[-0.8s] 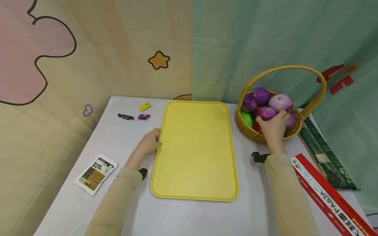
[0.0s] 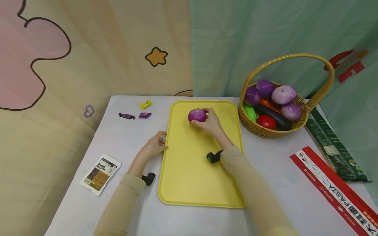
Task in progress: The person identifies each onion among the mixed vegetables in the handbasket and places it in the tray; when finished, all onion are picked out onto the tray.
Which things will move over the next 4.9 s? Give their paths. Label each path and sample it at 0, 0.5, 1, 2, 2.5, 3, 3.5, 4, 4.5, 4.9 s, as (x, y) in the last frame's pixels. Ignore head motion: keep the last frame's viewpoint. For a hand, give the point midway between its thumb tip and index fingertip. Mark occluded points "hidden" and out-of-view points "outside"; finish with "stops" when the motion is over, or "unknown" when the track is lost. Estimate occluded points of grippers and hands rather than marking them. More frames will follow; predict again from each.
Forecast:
magenta onion: (197, 117) (184, 115) stops
large pale lilac onion: (283, 94) (283, 94) (283, 94) (282, 94) (279, 97) (202, 128) (186, 134) stops
left hand: (165, 141) (166, 143) (165, 143) (165, 143) (165, 143) (165, 142) (166, 143) (165, 146) stops
right hand: (197, 115) (187, 116) (201, 107) (287, 89) (280, 94) (203, 124) (187, 130) (198, 127) (287, 103) (287, 106)

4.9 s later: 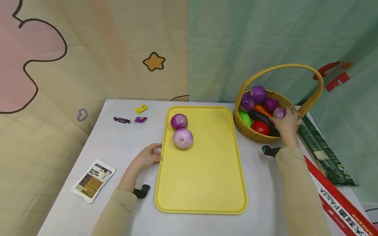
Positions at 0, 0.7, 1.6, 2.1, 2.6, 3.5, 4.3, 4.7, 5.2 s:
whitish purple onion: (280, 114) (251, 112) (201, 119) stops
dark purple onion: (247, 102) (247, 102) (247, 102) (247, 102) (248, 100) (230, 115) (218, 121) (218, 122) (217, 127)
right hand: (281, 112) (255, 110) (205, 117) unknown

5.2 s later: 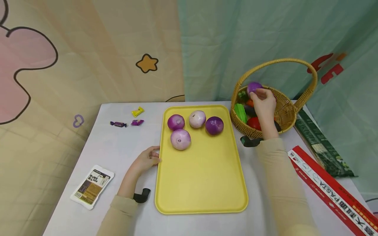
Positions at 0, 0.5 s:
right hand: (253, 90) (259, 84)

